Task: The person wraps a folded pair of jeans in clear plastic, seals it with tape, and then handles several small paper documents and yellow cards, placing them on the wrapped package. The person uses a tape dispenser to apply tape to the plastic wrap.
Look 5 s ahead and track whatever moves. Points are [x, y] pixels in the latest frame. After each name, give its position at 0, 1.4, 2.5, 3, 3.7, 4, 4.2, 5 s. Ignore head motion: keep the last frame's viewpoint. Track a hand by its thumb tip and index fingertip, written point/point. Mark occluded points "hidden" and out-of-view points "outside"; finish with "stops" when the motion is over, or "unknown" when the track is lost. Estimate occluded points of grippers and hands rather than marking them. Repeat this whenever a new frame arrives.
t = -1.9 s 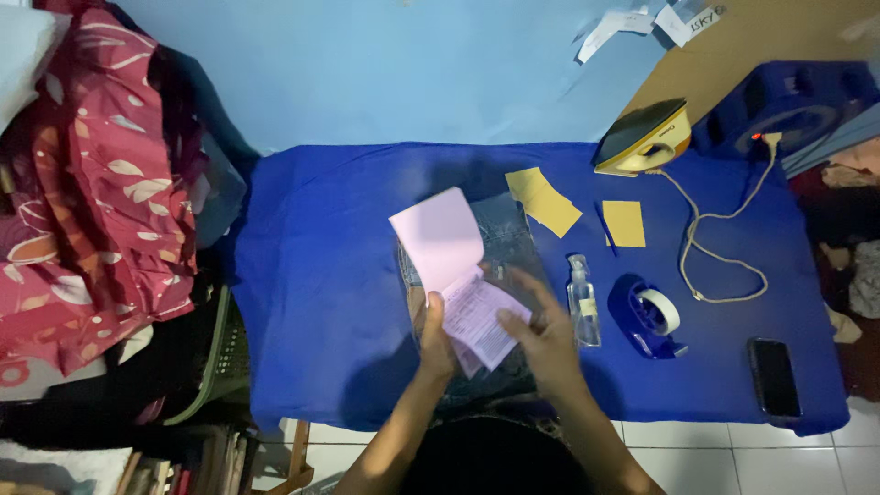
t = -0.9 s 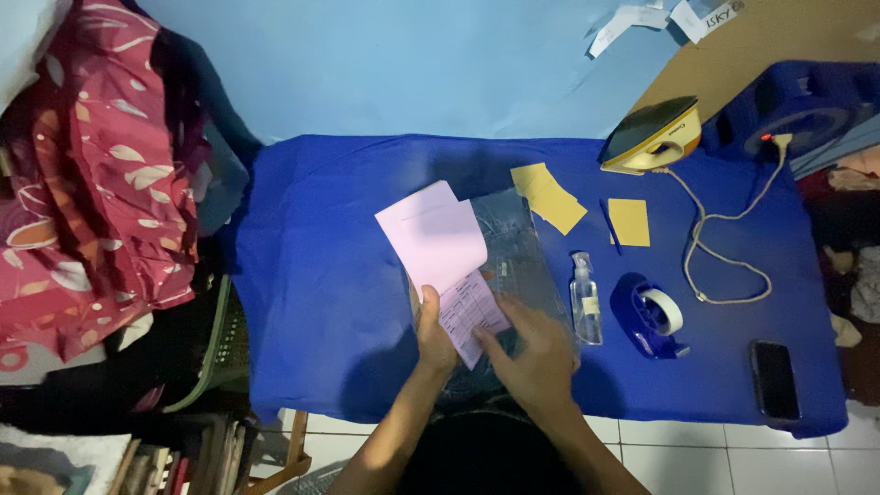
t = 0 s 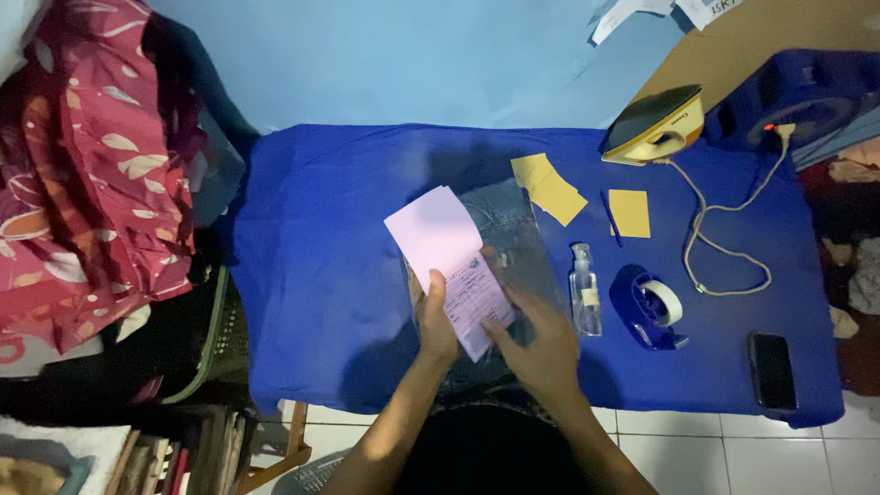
left hand: [429, 269]/[472, 245] [427, 274]/[475, 246] [429, 269]/[488, 246] [430, 273]/[482, 246] [433, 272]/[486, 260] [424, 271]/[473, 242] stops
right hand: [486, 326]/[510, 290] [488, 326]/[509, 293] [493, 326]/[514, 285] [494, 320]/[510, 295] [523, 295]/[536, 263] [489, 315]/[510, 284] [491, 318]/[507, 293] [489, 318]/[511, 281]

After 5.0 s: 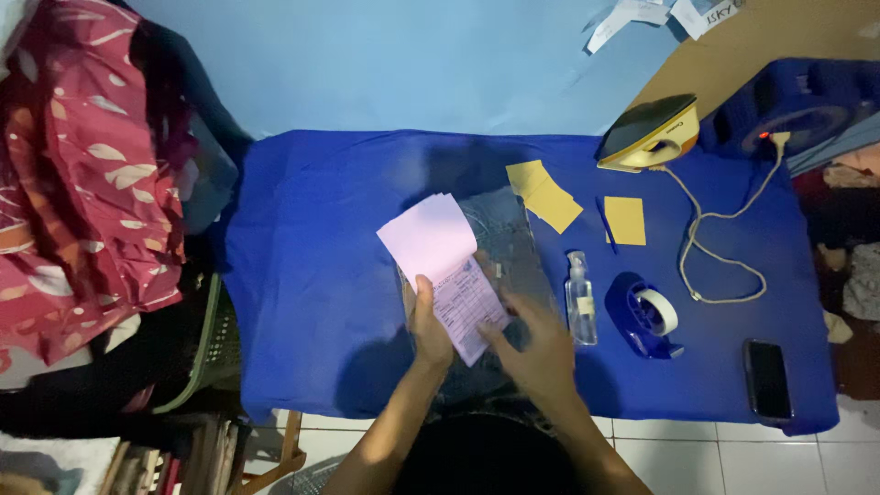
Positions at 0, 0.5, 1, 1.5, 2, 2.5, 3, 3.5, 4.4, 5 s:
pink receipt booklet: [450, 275] [442, 274] [445, 276] [468, 282] [442, 271] [442, 268] [488, 295] [476, 287] [481, 296] [449, 273]
left hand: [416, 279]/[461, 253] [414, 283]/[455, 251] [419, 287]/[455, 251] [435, 290]/[475, 284] [411, 275]/[453, 251] [417, 280]/[448, 251] [460, 291]/[503, 293] [434, 281]/[481, 275] [459, 290]/[495, 285] [427, 281]/[468, 258]
right hand: [483, 327]/[504, 289] [477, 329]/[505, 288] [478, 326]/[501, 291] [514, 294]/[501, 299] [488, 317]/[504, 280] [479, 320]/[495, 300] [552, 255]/[530, 263] [521, 291]/[525, 303] [560, 287]/[568, 243] [482, 327]/[503, 294]

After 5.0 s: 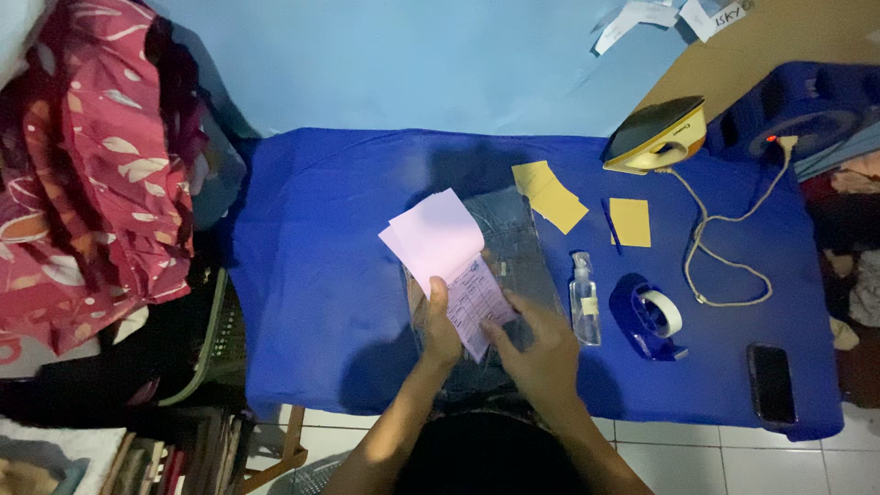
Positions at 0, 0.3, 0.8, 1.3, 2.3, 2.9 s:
pink receipt booklet: [452, 272] [478, 280] [449, 270] [451, 269] [361, 290] [357, 345]
left hand: [430, 280]/[472, 257] [440, 284]/[480, 279] [417, 272]/[465, 249] [426, 277]/[467, 253] [343, 285]/[351, 287] [356, 335]/[338, 323]
right hand: [485, 327]/[507, 294] [514, 297]/[517, 266] [483, 321]/[501, 285] [488, 323]/[506, 292] [565, 325]/[573, 298] [594, 358]/[607, 348]

